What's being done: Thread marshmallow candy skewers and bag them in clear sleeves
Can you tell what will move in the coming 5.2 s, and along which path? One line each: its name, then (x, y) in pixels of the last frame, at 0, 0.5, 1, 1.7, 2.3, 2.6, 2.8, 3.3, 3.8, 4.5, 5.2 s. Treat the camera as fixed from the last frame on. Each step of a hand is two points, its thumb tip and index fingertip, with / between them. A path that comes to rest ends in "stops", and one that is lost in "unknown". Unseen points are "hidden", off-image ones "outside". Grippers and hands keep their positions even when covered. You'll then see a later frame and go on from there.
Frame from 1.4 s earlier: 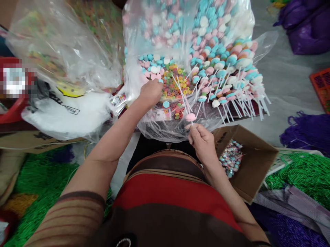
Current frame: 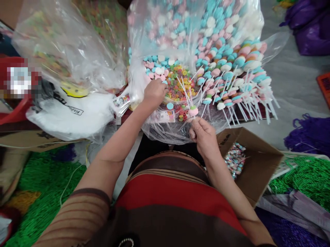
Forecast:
marshmallow candy skewer: (193, 111) (192, 113) (185, 115) (186, 116) (193, 114) (194, 115) (193, 115) (193, 114) (197, 99) (200, 101) (198, 109)
green gummy ring: (192, 108) (191, 109) (184, 112) (185, 113) (192, 112) (194, 112) (192, 112) (192, 111) (197, 96) (201, 97) (198, 105)
red gummy ring: hidden hidden (177, 93) (180, 102) (192, 109) hidden hidden hidden hidden hidden (198, 103)
blue marshmallow disc: (170, 106) (170, 106) (170, 106) (171, 105) (171, 105) (170, 102) (172, 102) (178, 103) (185, 104) (190, 109) (179, 102)
left hand: (166, 88)/(166, 90) (168, 93)/(169, 93) (178, 93)/(175, 93) (180, 102)/(181, 102) (170, 105)/(169, 106) (167, 100)/(168, 101) (162, 79)/(164, 80) (161, 82)/(164, 79) (183, 99)/(179, 101) (190, 106)/(184, 106) (183, 100)/(180, 97)
right hand: (192, 117)/(189, 123) (191, 120)/(186, 125) (185, 121)/(181, 126) (186, 122)/(181, 127) (192, 118)/(187, 124) (192, 119)/(187, 124) (191, 119)/(186, 125) (192, 119)/(186, 125) (192, 103)/(189, 110) (190, 107)/(192, 111) (197, 115)/(190, 119)

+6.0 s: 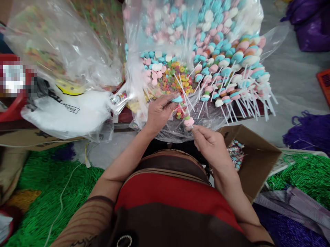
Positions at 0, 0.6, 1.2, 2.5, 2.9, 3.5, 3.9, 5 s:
marshmallow candy skewer: (189, 122) (192, 117) (200, 113) (181, 113) (183, 114) (186, 114) (185, 114) (195, 114)
green gummy ring: (187, 118) (193, 114) (200, 111) (180, 110) (182, 111) (185, 111) (184, 111) (194, 111)
red gummy ring: (186, 115) (193, 112) (200, 108) hidden hidden hidden hidden hidden
blue marshmallow disc: (177, 99) (192, 110) (200, 104) (178, 104) (180, 105) (183, 105) (182, 106) (194, 106)
orange gummy ring: hidden hidden hidden (170, 90) (173, 92) (181, 101) (181, 101) (194, 101)
left hand: (180, 103)/(179, 97) (190, 113)/(197, 108) (170, 91)/(170, 92) (172, 88)/(167, 90) (174, 90)/(170, 93) (173, 87)/(170, 92) (179, 94)/(175, 96) (149, 73)/(149, 70)
right hand: (190, 129)/(188, 139) (190, 120)/(187, 130) (199, 118)/(192, 123) (181, 117)/(178, 125) (182, 119)/(179, 126) (186, 119)/(182, 126) (186, 118)/(181, 126) (193, 118)/(186, 123)

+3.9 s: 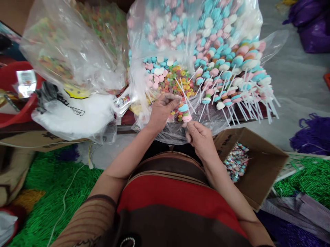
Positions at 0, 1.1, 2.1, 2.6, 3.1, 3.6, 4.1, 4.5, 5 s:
marshmallow candy skewer: (187, 117) (196, 116) (197, 101) (200, 101) (197, 117) (190, 125) (189, 126) (188, 122) (190, 120)
green gummy ring: (186, 114) (195, 114) (197, 99) (200, 99) (197, 115) (189, 124) (188, 124) (187, 119) (190, 120)
blue marshmallow disc: (184, 108) (196, 108) (197, 92) (201, 92) (195, 108) (187, 118) (187, 118) (186, 114) (187, 115)
orange gummy ring: (182, 104) (195, 104) (196, 88) (201, 87) (194, 103) (184, 114) (184, 114) (185, 109) (185, 111)
white marshmallow disc: hidden (151, 74) (189, 107) (189, 110) (180, 105) (178, 103) (182, 107) (184, 104) (183, 107)
pink marshmallow disc: hidden hidden (188, 113) (185, 109) (182, 105) (179, 101) (181, 104) (183, 101) (182, 105)
left hand: (180, 97)/(177, 99) (152, 77)/(152, 75) (193, 114)/(187, 111) (190, 107)/(189, 105) (184, 103)/(180, 101) (180, 102)/(178, 100) (183, 109)/(180, 104) (182, 101)/(182, 100) (186, 97)/(181, 104)
right hand: (187, 121)/(182, 129) (194, 120)/(188, 126) (191, 104)/(192, 113) (193, 108)/(194, 116) (197, 123)/(190, 130) (192, 133)/(186, 136) (190, 134)/(184, 138) (189, 129)/(182, 132) (192, 127)/(190, 132)

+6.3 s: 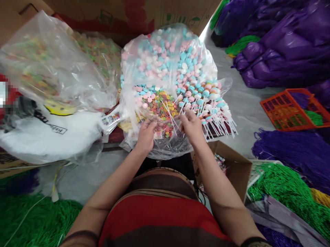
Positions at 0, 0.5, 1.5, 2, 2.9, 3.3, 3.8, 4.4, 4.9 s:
marshmallow candy skewer: (186, 110) (180, 99) stops
white skewer stick: (171, 117) (170, 113) (180, 149) (181, 148) (180, 135) (178, 136) (178, 138) (187, 135) (192, 129)
pink marshmallow disc: hidden hidden hidden hidden hidden hidden (150, 97) (166, 109) (178, 131)
left hand: (159, 121)/(157, 118) (162, 121)/(160, 120) (175, 118)/(171, 114) (171, 116)/(167, 112) (147, 115)/(147, 114) (145, 104)/(144, 105) (146, 99)/(146, 97) (164, 108)/(164, 110) (180, 132)/(178, 130)
right hand: (179, 111)/(178, 108) (176, 124)/(173, 124) (176, 143)/(172, 144) (177, 141)/(173, 143) (180, 140)/(175, 141) (179, 141)/(173, 142) (179, 143)/(173, 144) (182, 134)/(178, 133) (181, 132)/(179, 131)

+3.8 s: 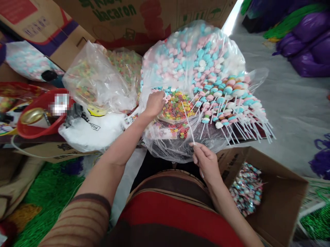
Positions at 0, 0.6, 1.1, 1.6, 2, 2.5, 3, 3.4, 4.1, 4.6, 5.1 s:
white skewer stick: (193, 139) (202, 136) (208, 130) (217, 138) (212, 133) (207, 134) (203, 139) (199, 148) (195, 147) (194, 140) (200, 138)
pink marshmallow disc: (166, 98) (181, 110) (193, 132) (191, 131) (193, 131) (195, 132) (190, 132) (185, 128) (187, 130) (194, 136) (200, 136)
pink marshmallow disc: hidden hidden (196, 132) (203, 131) (195, 133) (195, 134) (191, 134) (185, 130) (187, 132) (194, 138) (200, 138)
left hand: (163, 100)/(163, 98) (179, 109)/(179, 110) (195, 133)/(193, 131) (194, 132)/(189, 130) (194, 132)/(190, 130) (198, 135)/(191, 131) (193, 130)/(191, 130) (188, 127)/(185, 125) (191, 132)/(186, 129) (196, 137)/(195, 135) (178, 116)/(177, 115)
right hand: (194, 144)/(188, 145) (198, 135)/(193, 134) (196, 132)/(195, 132) (201, 131)/(202, 133) (199, 131)/(198, 132) (195, 133)/(193, 133) (197, 135)/(193, 132) (195, 147)/(187, 140) (192, 148)/(186, 149) (193, 141)/(191, 151) (199, 141)/(196, 146)

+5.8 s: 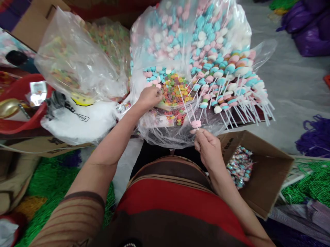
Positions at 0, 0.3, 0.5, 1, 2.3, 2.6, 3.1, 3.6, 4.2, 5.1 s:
white skewer stick: (196, 125) (183, 118) (179, 116) (181, 117) (180, 120) (180, 121) (181, 121) (184, 116) (187, 117) (197, 100)
pink marshmallow disc: (196, 123) (183, 116) (179, 115) (180, 115) (180, 119) (180, 120) (180, 119) (184, 115) (187, 116) (197, 99)
pink marshmallow disc: (196, 126) (183, 118) (179, 117) (181, 117) (181, 121) (181, 122) (181, 121) (184, 117) (187, 119) (197, 101)
yellow gummy ring: hidden (167, 95) (170, 99) (173, 101) (172, 104) (171, 104) (174, 105) (183, 112) (187, 112) (198, 92)
left hand: (160, 97)/(161, 98) (166, 93)/(166, 94) (170, 97)/(168, 98) (173, 98)/(171, 98) (173, 99)/(170, 101) (171, 97)/(170, 103) (173, 98)/(171, 103) (183, 104)/(183, 107) (158, 88)/(159, 86) (179, 109)/(177, 108)
right hand: (196, 129)/(191, 134) (183, 122)/(179, 128) (177, 121)/(176, 128) (179, 120)/(176, 125) (180, 125)/(175, 129) (179, 125)/(175, 129) (180, 125)/(175, 128) (182, 117)/(181, 126) (186, 120)/(181, 127) (187, 105)/(191, 111)

